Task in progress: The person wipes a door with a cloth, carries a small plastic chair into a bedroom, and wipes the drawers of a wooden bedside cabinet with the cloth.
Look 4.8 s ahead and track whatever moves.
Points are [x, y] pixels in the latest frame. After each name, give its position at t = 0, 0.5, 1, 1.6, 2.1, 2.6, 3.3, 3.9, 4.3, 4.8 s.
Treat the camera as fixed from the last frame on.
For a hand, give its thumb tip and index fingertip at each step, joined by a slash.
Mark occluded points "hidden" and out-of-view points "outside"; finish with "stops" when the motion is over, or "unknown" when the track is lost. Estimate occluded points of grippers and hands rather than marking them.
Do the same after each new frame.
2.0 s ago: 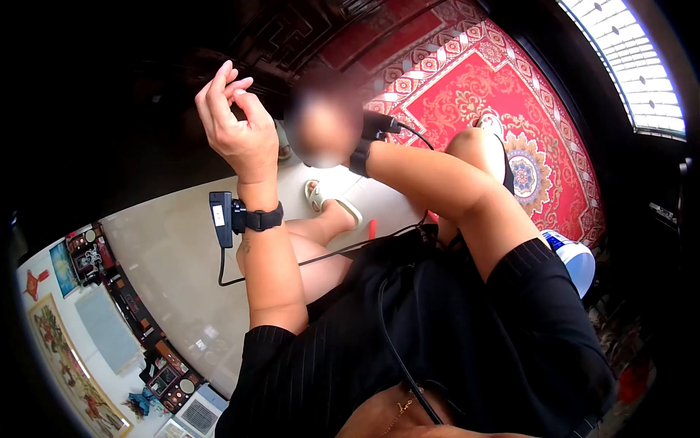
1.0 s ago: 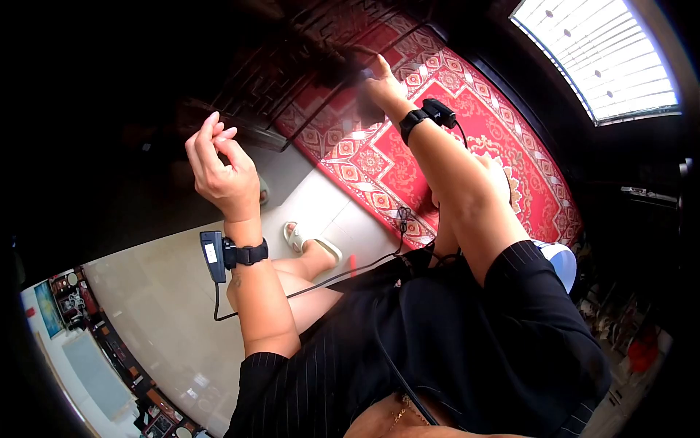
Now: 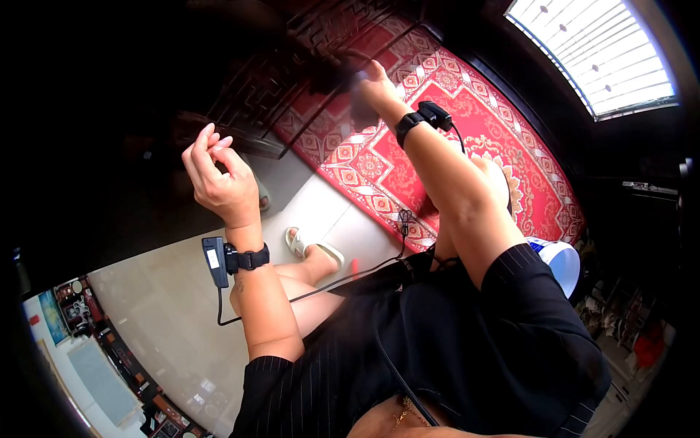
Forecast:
grey and pink cloth: [361, 102] [362, 102] [360, 100] [363, 100] [384, 78] [410, 23] outside [318, 33] [262, 95] [224, 127]
left hand: [212, 145]/[214, 124] [212, 145]/[214, 125] [212, 144]/[214, 125] [211, 145]/[213, 126] [208, 144]/[211, 127] [206, 144]/[206, 130] [205, 146]/[207, 130] [205, 147]/[207, 132] [200, 152]/[203, 134] [190, 162]/[194, 145]
right hand: [356, 81]/[365, 62] [357, 85]/[362, 65] [354, 83]/[360, 65] [360, 77]/[371, 61] [394, 58]/[401, 57] [418, 12]/[422, 5] [349, 18]/outside [322, 57]/[323, 23] [280, 127]/[257, 99] [255, 149]/[223, 131]

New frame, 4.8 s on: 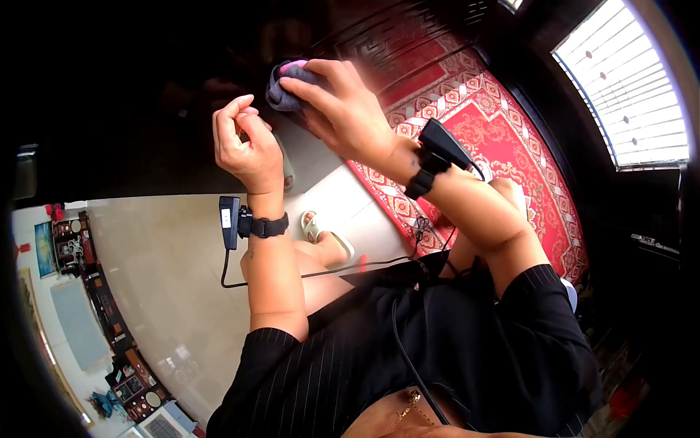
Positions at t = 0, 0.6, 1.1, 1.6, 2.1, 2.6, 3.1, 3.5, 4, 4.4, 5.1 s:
grey and pink cloth: [290, 85] [375, 116] [383, 48] [412, 41] [280, 81] [340, 124] outside [453, 19] [417, 93] [389, 138] [421, 84]
left hand: [242, 112]/[251, 97] [240, 113]/[252, 97] [238, 112]/[248, 98] [239, 112]/[249, 99] [233, 115]/[233, 103] [234, 117]/[233, 107] [226, 120]/[223, 107] [226, 111]/[224, 97] [240, 108]/[231, 94] [381, 128]/[366, 92] [360, 95]/[354, 94]
right hand: [312, 115]/[290, 88] [374, 105]/[369, 97] [383, 65]/[382, 45] [418, 35]/[416, 9] [296, 104]/[282, 74] [344, 137]/[338, 125] [455, 14]/outside [441, 40]/[459, 13] [432, 71]/[421, 78] [401, 104]/[383, 116] [423, 85]/[437, 73]

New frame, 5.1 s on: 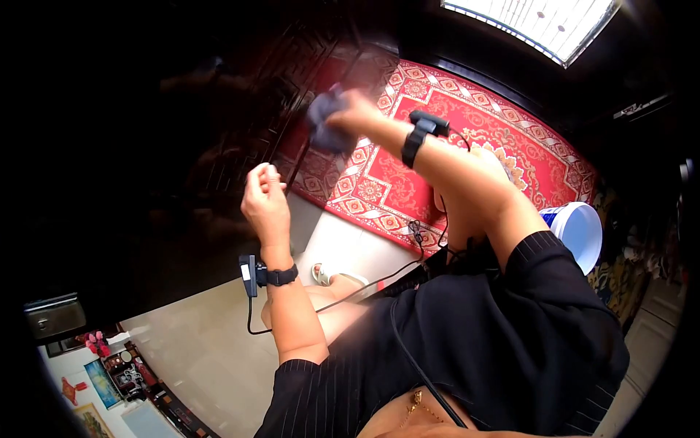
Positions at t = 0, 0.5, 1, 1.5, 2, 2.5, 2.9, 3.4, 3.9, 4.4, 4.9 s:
grey and pink cloth: [328, 120] [359, 54] [327, 109] [365, 41] [287, 119] [359, 31] [307, 35] [261, 203] [294, 22] [193, 189] [300, 185]
left hand: [270, 167]/[270, 167] [239, 181]/[239, 176] [238, 183]/[240, 178] [236, 181]/[239, 179] [233, 184]/[236, 180] [227, 187]/[232, 183] [227, 190]/[230, 185] [201, 204]/[209, 198] [200, 210]/[206, 203] [179, 253]/[186, 245] [197, 283]/[201, 273]
right hand: [328, 122]/[337, 102] [359, 56]/[370, 40] [329, 110]/[328, 94] [364, 41]/[372, 28] [296, 135]/[292, 113] [356, 35]/[366, 20] [306, 47]/[308, 23] [283, 203]/[260, 204] [293, 29]/[299, 4] [226, 190]/[183, 188] [304, 180]/[288, 157]

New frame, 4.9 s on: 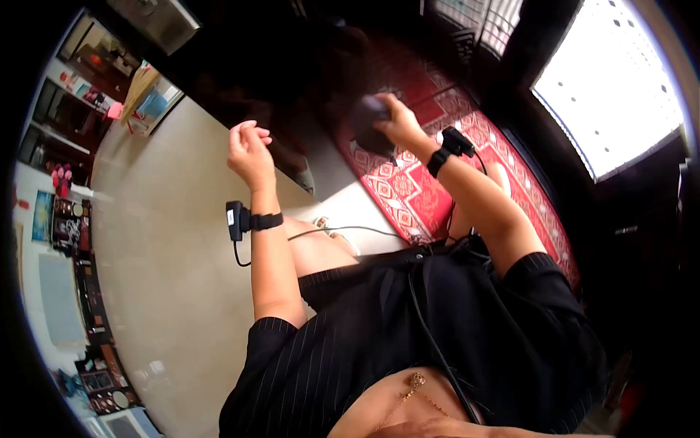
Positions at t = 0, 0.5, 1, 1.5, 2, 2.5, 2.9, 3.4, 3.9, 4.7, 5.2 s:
grey and pink cloth: [372, 124] [343, 88] [371, 130] [446, 125] [469, 121] [503, 66] [511, 3] [478, 91] [476, 97] [471, 106] [482, 56]
left hand: [248, 126]/[256, 123] [267, 140]/[275, 140] [361, 135]/[344, 120] [426, 120]/[423, 110] [456, 110]/[453, 100] [459, 101]/[460, 93] [452, 93]/[453, 90] [438, 96]/[442, 93] [436, 103]/[440, 101] [445, 109]/[447, 107] [459, 100]/[462, 99]
right hand: [378, 122]/[378, 99] [342, 98]/[357, 80] [375, 120]/[381, 113] [475, 119]/[475, 120] [472, 111]/[465, 104] [502, 69]/[511, 61] [522, 10]/outside [476, 92]/[481, 85] [473, 99]/[479, 90] [473, 102]/[476, 101] [478, 54]/[488, 56]

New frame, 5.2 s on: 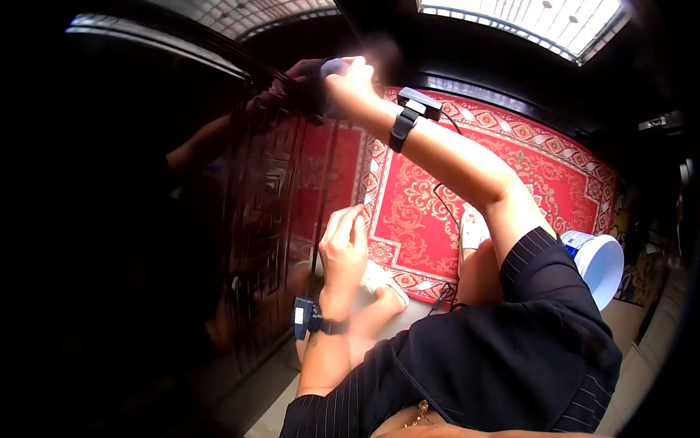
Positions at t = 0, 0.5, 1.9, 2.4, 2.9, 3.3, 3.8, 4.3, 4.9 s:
grey and pink cloth: [336, 74] [383, 150] [293, 347] [316, 347] [314, 377] outside outside outside outside
small red plastic chair: [406, 323] [406, 323] [406, 323] [406, 323] [406, 323] [406, 323] [406, 323] [406, 323] [454, 383]
left hand: [357, 217]/[359, 207] [351, 242]/[346, 217] [302, 346]/[288, 354] [328, 342]/[312, 351] [316, 377]/[298, 378] outside unknown
right hand: [329, 80]/[343, 63] [405, 126]/[373, 123] [361, 285]/[356, 281] [379, 229]/[374, 228] [416, 258]/[417, 257] [306, 371]/[311, 355] outside outside unknown

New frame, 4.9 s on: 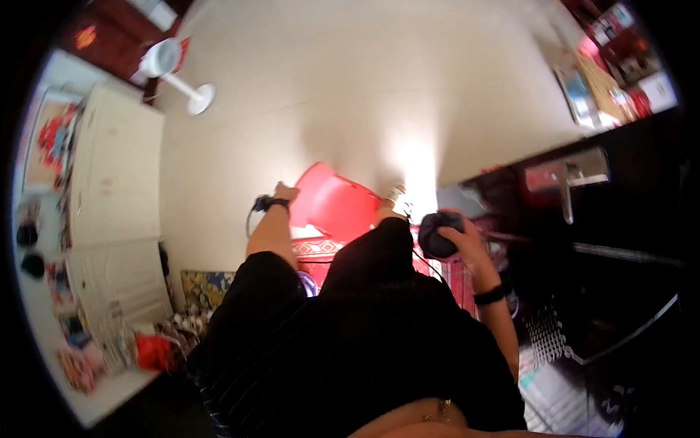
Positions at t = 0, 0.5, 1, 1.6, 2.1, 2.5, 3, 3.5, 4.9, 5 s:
grey and pink cloth: [440, 234] [382, 144] [400, 22] [458, 6] [531, 19] [552, 4] [570, 5] outside [595, 3] [597, 5]
small red plastic chair: [331, 205] [309, 213] [317, 220] [308, 164] [353, 71] [418, 21] outside outside outside outside
left hand: [299, 190]/[280, 183] [300, 194]/[279, 182] [317, 172]/[312, 175] [331, 97]/[327, 102] [383, 19]/[379, 24] outside outside outside outside outside
right hand: [441, 229]/[440, 213] [380, 145]/[374, 121] [398, 18]/[397, 19] [457, 0]/[454, 3] [529, 11]/[527, 15] outside/[551, 3] [572, 3]/[569, 5] outside [597, 3]/[596, 5] [599, 5]/[597, 6]

